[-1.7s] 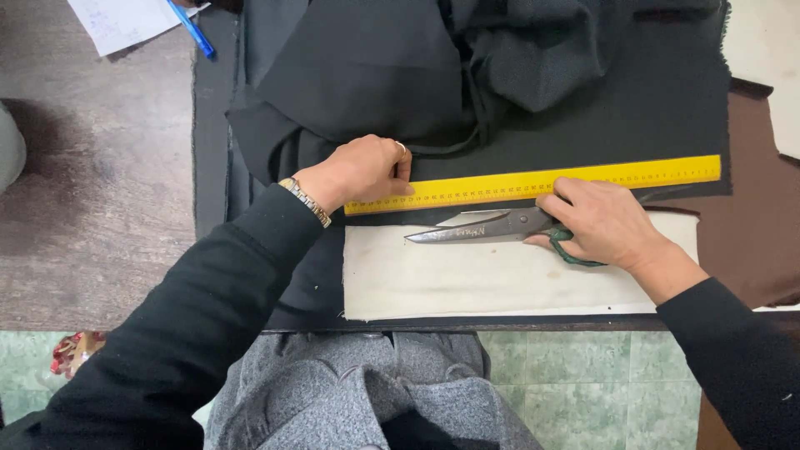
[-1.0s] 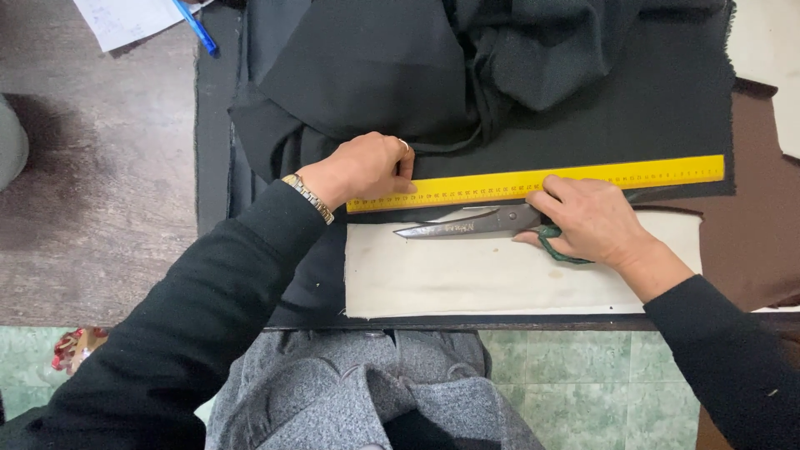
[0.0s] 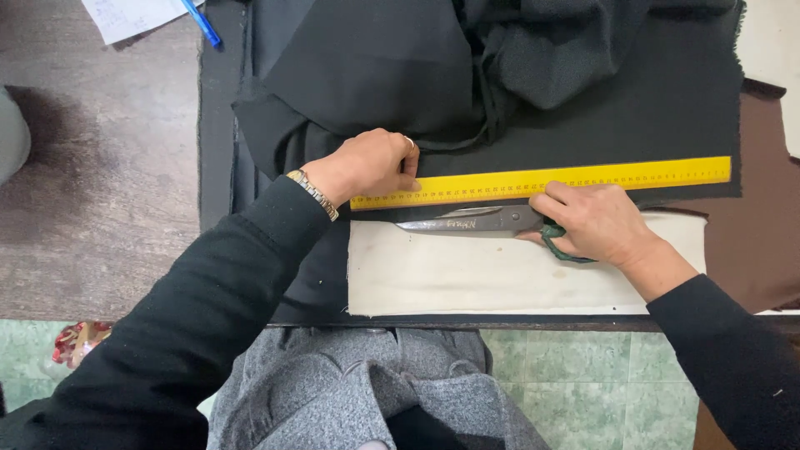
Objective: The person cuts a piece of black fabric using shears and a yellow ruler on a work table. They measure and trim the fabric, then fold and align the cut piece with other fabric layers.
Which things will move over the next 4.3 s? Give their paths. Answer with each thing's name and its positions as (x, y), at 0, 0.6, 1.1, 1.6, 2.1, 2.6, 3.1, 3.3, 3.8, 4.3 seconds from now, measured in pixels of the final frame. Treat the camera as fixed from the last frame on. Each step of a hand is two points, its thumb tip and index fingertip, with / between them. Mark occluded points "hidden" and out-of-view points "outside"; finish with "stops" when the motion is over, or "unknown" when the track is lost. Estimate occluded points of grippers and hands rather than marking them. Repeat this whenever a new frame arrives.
yellow ruler: (541, 183) (541, 183) (549, 173) (388, 113) (163, 154) (189, 168) (250, 153) stops
green-handled tailor's shears: (518, 220) (521, 222) (609, 231) outside outside outside outside stops
large crumpled black fabric: (470, 84) (470, 84) (470, 84) (470, 84) (470, 84) (470, 84) (470, 84) (476, 76) (479, 67) (448, 82)
left hand: (413, 191)/(411, 181) (414, 189)/(411, 183) (405, 170)/(398, 170) (232, 226)/(240, 231) (157, 304)/(164, 317) (221, 260)/(206, 253) (504, 185)/(511, 175) (527, 197)/(530, 187) (762, 95)/(669, 31) (416, 6)/(434, 5)
right hand: (527, 233)/(540, 208) (532, 238)/(548, 210) (595, 251)/(627, 221) (795, 195)/outside outside outside (774, 24)/(775, 23) (761, 19)/(766, 28) outside (769, 76)/(776, 79)

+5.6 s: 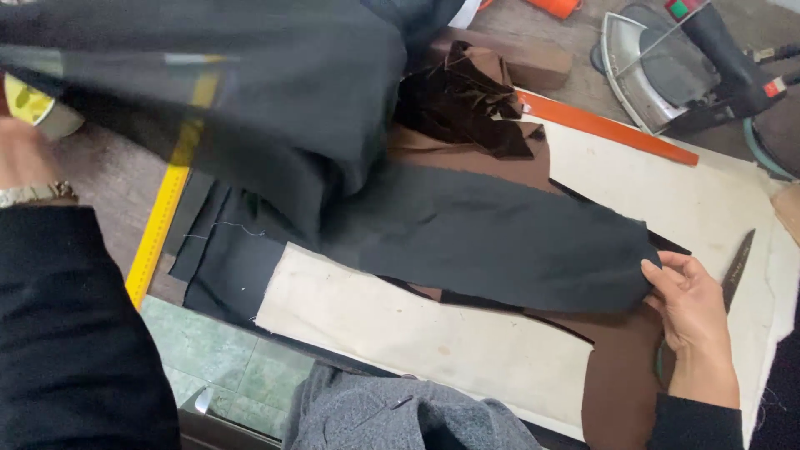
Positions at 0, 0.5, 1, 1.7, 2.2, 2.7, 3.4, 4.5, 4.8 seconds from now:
large crumpled black fabric: (325, 144) (334, 155) (327, 146) (302, 138) (312, 84) (367, 79) (366, 138) (371, 162) (367, 157)
left hand: (20, 62)/(16, 66) (157, 184)/(125, 161) (261, 157)/(272, 117) (314, 232)/(327, 217) (307, 129)/(325, 100) (381, 131)/(402, 116) (360, 206)/(379, 200) (404, 300)/(398, 282) (449, 222)/(434, 227)
right hand: (646, 261)/(657, 259) (636, 254)/(642, 252) (641, 258)/(653, 263) (731, 175)/(746, 183) outside unknown

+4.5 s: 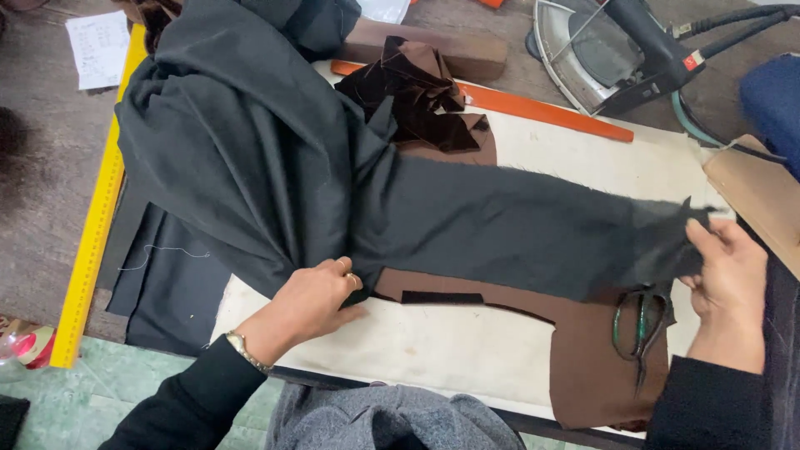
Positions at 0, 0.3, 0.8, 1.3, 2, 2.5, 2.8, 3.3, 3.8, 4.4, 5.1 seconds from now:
large crumpled black fabric: (319, 169) (313, 163) (320, 177) (309, 169) (303, 154) (298, 153) (297, 164) (285, 150) (272, 146) (285, 162) (286, 167)
left hand: (361, 307)/(354, 289) (396, 223)/(383, 230) (346, 277)/(321, 281) (382, 200)/(388, 177) (314, 203)/(297, 161) (321, 204)/(301, 176) (334, 228)/(322, 213) (327, 183)/(319, 164) (327, 180)/(312, 146) (363, 206)/(364, 208) (381, 230)/(377, 231)
right hand: (694, 224)/(704, 231) (701, 220)/(708, 231) (713, 268)/(723, 280) (706, 267)/(714, 277) (702, 264)/(716, 271) (700, 255)/(711, 266) (661, 225)/(674, 228) (435, 213)/(438, 205) (405, 220)/(411, 214) (521, 211)/(522, 213) (534, 241)/(540, 247)

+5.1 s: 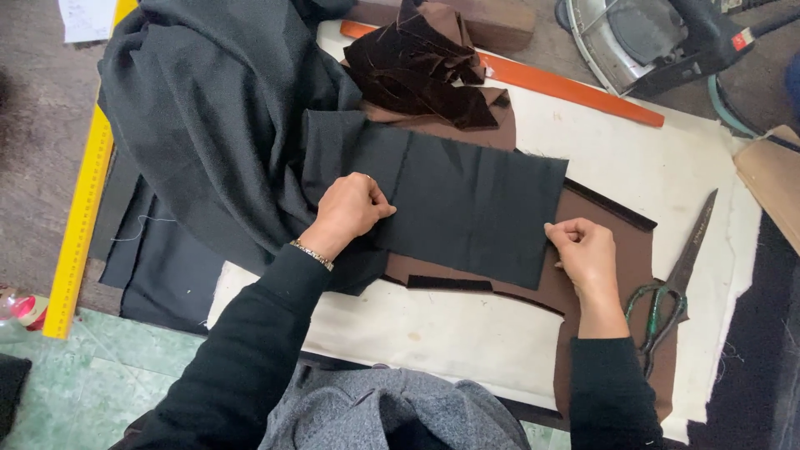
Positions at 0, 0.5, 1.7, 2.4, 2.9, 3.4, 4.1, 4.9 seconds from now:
large crumpled black fabric: (288, 138) (286, 140) (288, 157) (292, 167) (291, 164) stops
left hand: (388, 210)/(384, 211) (390, 209)/(387, 212) (307, 293)/(312, 281) (346, 315)/(346, 308) (354, 328)/(356, 305) (337, 268)/(338, 256) (320, 225)/(315, 217) (302, 237)/(296, 207)
right hand: (548, 229)/(554, 235) (560, 229)/(560, 232) (397, 185)/(380, 174) (374, 186)/(361, 173) (404, 155)/(390, 148) (369, 138)/(359, 120) (396, 118)/(390, 118) (393, 133)/(392, 125)

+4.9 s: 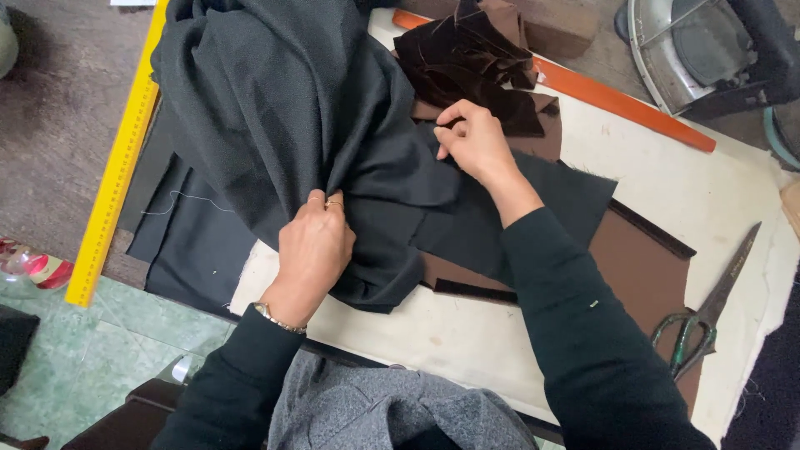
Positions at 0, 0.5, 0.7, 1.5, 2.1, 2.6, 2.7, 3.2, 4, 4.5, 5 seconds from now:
large crumpled black fabric: (331, 150) (323, 139) (325, 117) (331, 144) (332, 146) (330, 146) (330, 146) (331, 147) (331, 133) (343, 123) (348, 119)
left hand: (338, 228)/(335, 197) (399, 192)/(406, 168) (370, 136)/(362, 132) (395, 257)/(402, 257) (387, 270)/(398, 267) (388, 270)/(399, 268) (392, 271)/(400, 269) (398, 277)/(393, 271) (424, 221)/(421, 216) (494, 226)/(506, 179) (490, 227)/(501, 178)
right hand: (441, 131)/(440, 123) (489, 157)/(479, 156) (498, 199)/(488, 201) (481, 227)/(464, 220) (502, 217)/(486, 209) (494, 216)/(478, 208) (465, 226)/(449, 218) (473, 228)/(458, 221) (530, 215)/(512, 207) (612, 235)/(598, 220) (630, 247)/(615, 235)

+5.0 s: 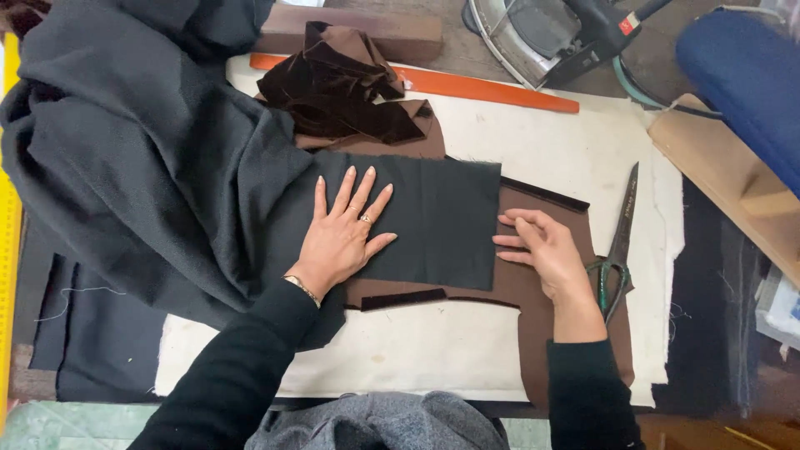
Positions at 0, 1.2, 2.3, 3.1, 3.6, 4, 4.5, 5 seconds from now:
yellow ruler: (9, 228) (11, 195) (285, 242) (304, 245) (304, 247) (304, 247) (306, 247) (287, 246)
left hand: (396, 237)/(392, 188) (27, 262)/outside (280, 238)/(276, 233) (289, 245)/(288, 236) (289, 244)/(285, 234) (288, 243)/(285, 234) (290, 244)/(288, 235) (274, 244)/(272, 236)
right hand: (519, 221)/(507, 213) (503, 234)/(492, 232) (576, 270)/(561, 268) (580, 271)/(568, 265) (566, 267)/(555, 261) (537, 264)/(525, 256) stops

